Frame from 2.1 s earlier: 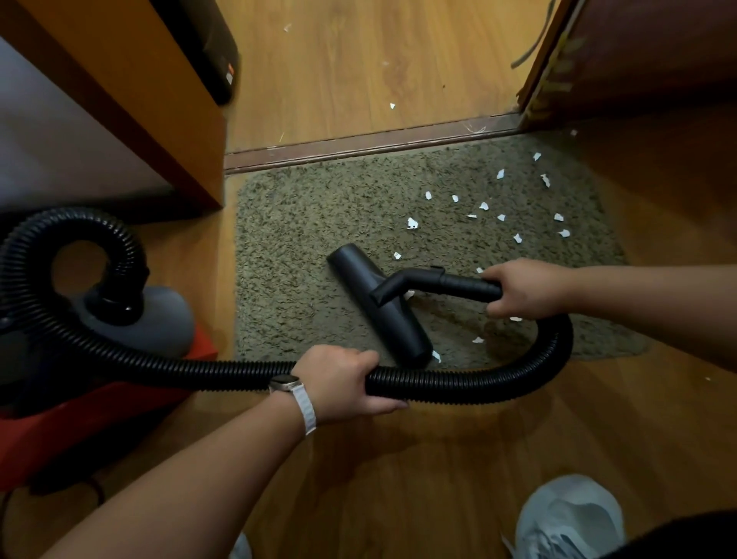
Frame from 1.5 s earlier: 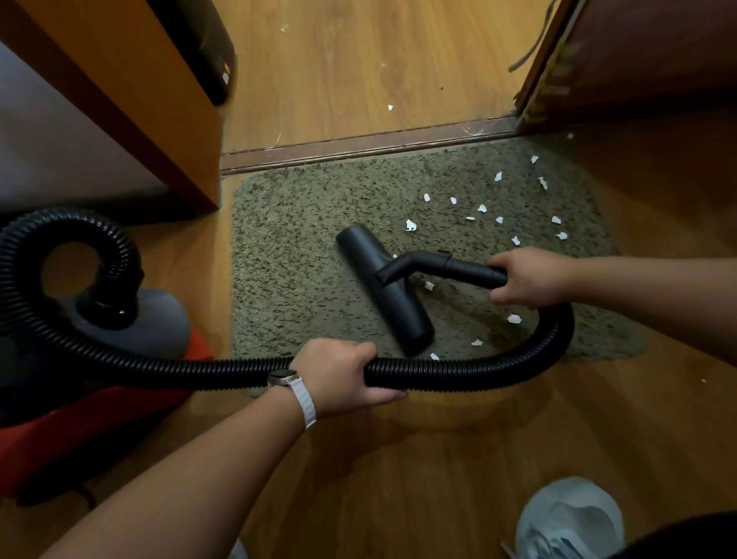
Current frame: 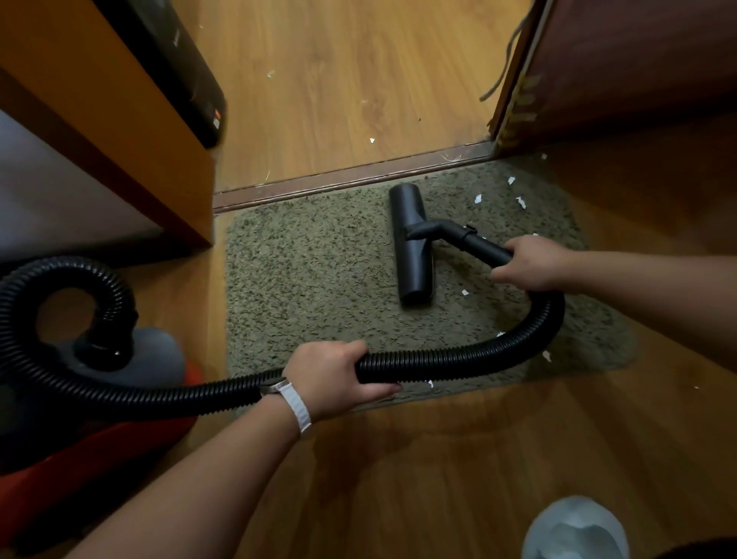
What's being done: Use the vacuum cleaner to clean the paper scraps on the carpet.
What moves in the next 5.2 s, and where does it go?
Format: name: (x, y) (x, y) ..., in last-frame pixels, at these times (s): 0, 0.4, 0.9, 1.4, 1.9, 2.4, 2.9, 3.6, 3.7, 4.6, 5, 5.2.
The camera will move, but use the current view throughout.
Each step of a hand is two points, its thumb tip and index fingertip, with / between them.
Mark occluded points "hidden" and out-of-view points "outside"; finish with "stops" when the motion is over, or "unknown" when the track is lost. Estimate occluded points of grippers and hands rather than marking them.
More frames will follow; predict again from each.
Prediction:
black vacuum hose with floor nozzle: (412, 235) (386, 275) (425, 241) (399, 222) (394, 220) (395, 270) (461, 228) (443, 241) (457, 233) (473, 207) (474, 218) (474, 217)
left hand: (398, 386)/(354, 367) (397, 395)/(355, 372) (408, 386)/(366, 364) (384, 371)/(341, 357) (380, 372)/(337, 357) (398, 389)/(357, 368) (418, 370)/(374, 352) (424, 367)/(379, 344) (425, 364)/(379, 343) (447, 329)/(401, 310) (467, 327)/(420, 306) (471, 319)/(427, 300)
right hand: (491, 274)/(502, 269) (485, 297)/(491, 291) (510, 284)/(520, 278) (472, 255)/(485, 253) (472, 257)/(483, 252) (490, 300)/(497, 293) (533, 283)/(544, 279) (526, 291)/(533, 288) (532, 288)/(541, 284) (548, 274)/(553, 268) stops

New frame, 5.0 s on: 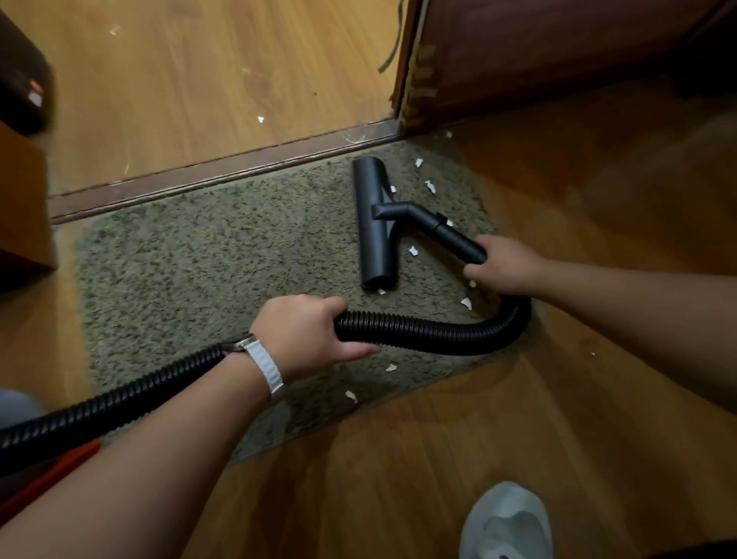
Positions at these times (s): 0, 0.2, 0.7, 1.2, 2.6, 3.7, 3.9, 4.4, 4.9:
black vacuum hose with floor nozzle: (378, 214) (378, 213) (378, 225) (420, 182) (432, 180) (401, 215) (411, 212) (444, 189) (409, 225)
left hand: (379, 345)/(326, 326) (383, 336)/(334, 316) (413, 332)/(363, 312) (412, 318)/(362, 301) (416, 327)/(365, 310) (410, 354)/(361, 327) (412, 350)/(363, 326) (422, 339)/(373, 315) (417, 348)/(367, 322)
right hand: (464, 268)/(469, 261) (463, 264)/(468, 256) (473, 273)/(473, 264) (486, 249)/(491, 240) (494, 249)/(500, 244) (486, 270)/(488, 263) (494, 269)/(497, 264) (514, 263)/(518, 254) (497, 280)/(497, 274)

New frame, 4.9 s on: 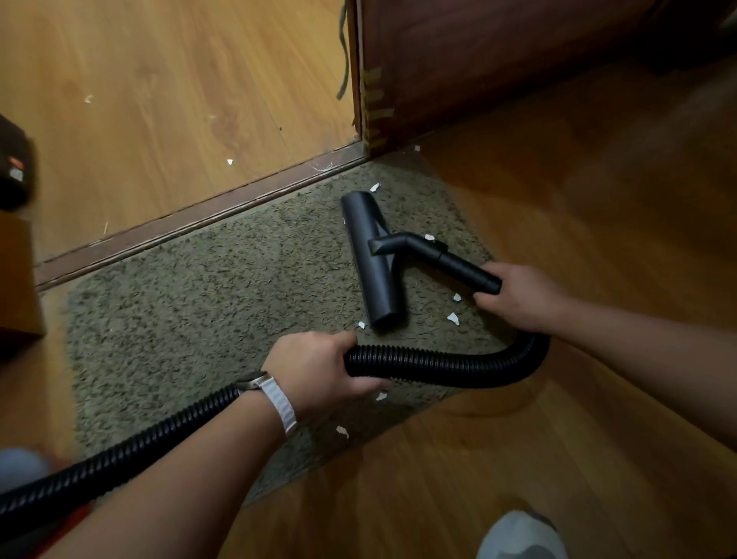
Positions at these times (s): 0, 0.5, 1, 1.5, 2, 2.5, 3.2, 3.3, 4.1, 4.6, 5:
black vacuum hose with floor nozzle: (375, 250) (361, 212) (332, 219) (385, 203) (346, 255) (371, 244) (370, 214) (351, 215) (358, 219) (361, 230) (414, 235)
left hand: (389, 381)/(341, 357) (375, 360)/(326, 347) (359, 359)/(313, 344) (371, 362)/(324, 346) (366, 383)/(321, 363) (380, 388)/(332, 367) (366, 375)/(322, 358) (358, 375)/(311, 361) (360, 374)/(317, 355) (366, 386)/(324, 363) (396, 405)/(348, 374)
right hand: (478, 294)/(478, 287) (456, 253)/(458, 246) (430, 252)/(433, 244) (470, 259)/(476, 254) (451, 289)/(451, 280) (475, 289)/(479, 281) (458, 264)/(462, 256) (442, 260)/(444, 249) (451, 263)/(454, 251) (466, 276)/(466, 262) (511, 297)/(516, 292)

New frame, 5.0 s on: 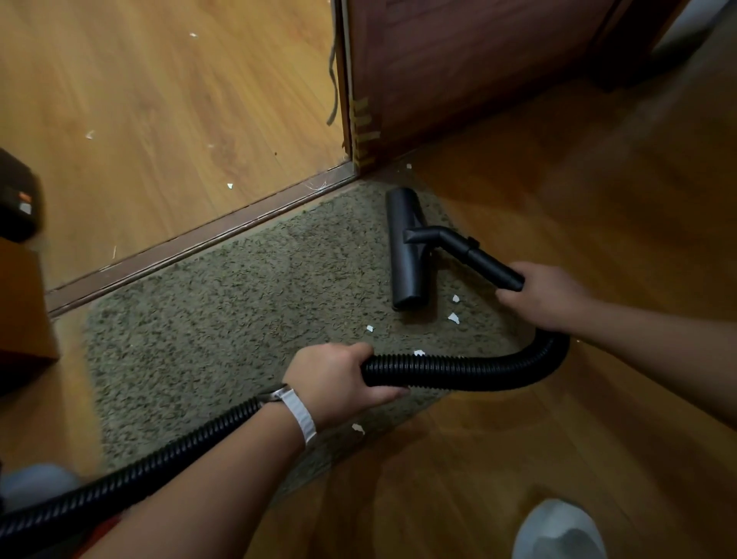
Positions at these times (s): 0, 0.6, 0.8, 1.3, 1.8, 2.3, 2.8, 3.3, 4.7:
black vacuum hose with floor nozzle: (409, 240) (433, 249) (409, 273) (434, 246) (392, 272) (387, 297) (373, 335) (352, 419) (405, 395)
left hand: (406, 389)/(359, 368) (416, 390)/(366, 371) (412, 400)/(365, 379) (413, 400)/(361, 381) (406, 403)/(359, 383) (412, 429)/(365, 406) (419, 477)/(374, 449) (425, 516)/(382, 475) (470, 492)/(423, 453)
right hand: (498, 290)/(502, 286) (508, 307)/(513, 304) (497, 320)/(497, 315) (507, 306)/(514, 303) (482, 309)/(484, 303) (486, 326)/(485, 317) (477, 350)/(469, 336) (471, 395)/(465, 384) (522, 379)/(506, 368)

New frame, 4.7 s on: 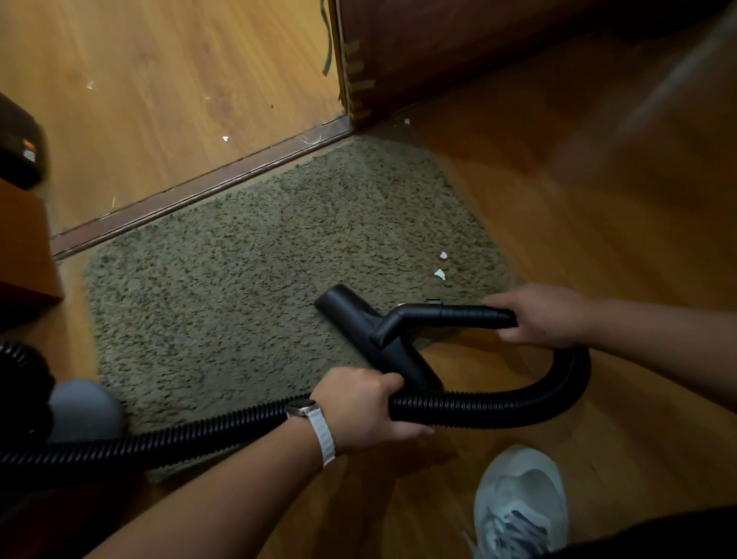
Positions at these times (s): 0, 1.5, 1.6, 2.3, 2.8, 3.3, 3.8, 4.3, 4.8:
black vacuum hose with floor nozzle: (380, 340) (384, 305) (379, 317) (347, 352) (370, 322) (368, 323) (383, 339) (377, 358) (370, 349)
left hand: (429, 425)/(392, 392) (423, 419)/(384, 385) (424, 423)/(389, 386) (405, 436)/(370, 398) (415, 425)/(381, 387) (412, 430)/(376, 392) (429, 431)/(390, 393) (426, 437)/(393, 401) (421, 432)/(386, 396)
right hand: (497, 330)/(483, 320) (495, 319)/(489, 307) (494, 323)/(487, 314) (460, 336)/(457, 328) (484, 322)/(480, 316) (480, 328)/(481, 317) (501, 331)/(495, 321) (494, 345)/(488, 334) (484, 341)/(485, 334)

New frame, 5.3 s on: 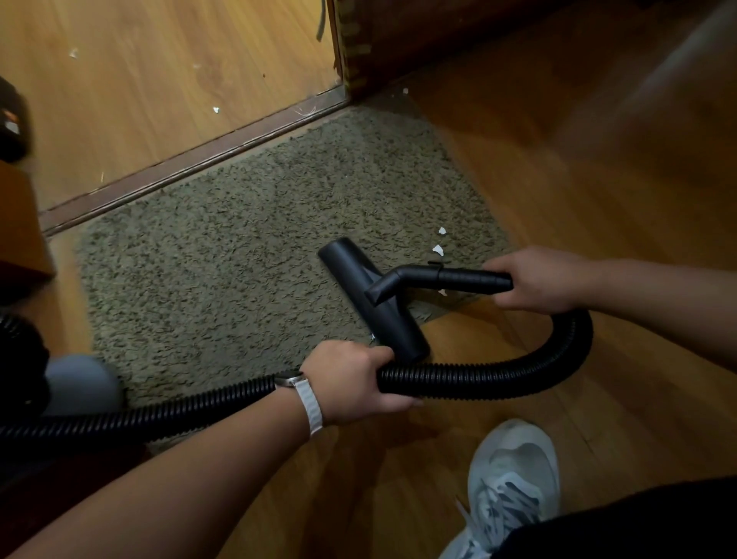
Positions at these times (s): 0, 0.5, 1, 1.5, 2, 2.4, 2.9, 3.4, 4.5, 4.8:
black vacuum hose with floor nozzle: (374, 296) (375, 303) (350, 317) (373, 241) (389, 267) (406, 268) (410, 274) (461, 268) (438, 238) (410, 257)
left hand: (421, 399)/(386, 367) (419, 405)/(388, 370) (405, 413)/(374, 375) (400, 399)/(365, 369) (425, 398)/(389, 367) (428, 405)/(391, 368) (426, 405)/(390, 370) (423, 404)/(389, 366) (418, 391)/(382, 357) (406, 400)/(375, 362)
right hand: (492, 296)/(485, 290) (492, 300)/(487, 294) (463, 310)/(459, 302) (473, 273)/(476, 263) (504, 291)/(494, 277) (515, 305)/(509, 293) (521, 313)/(512, 300) (547, 349)/(543, 330) (522, 308)/(522, 295) (505, 317)/(496, 297)

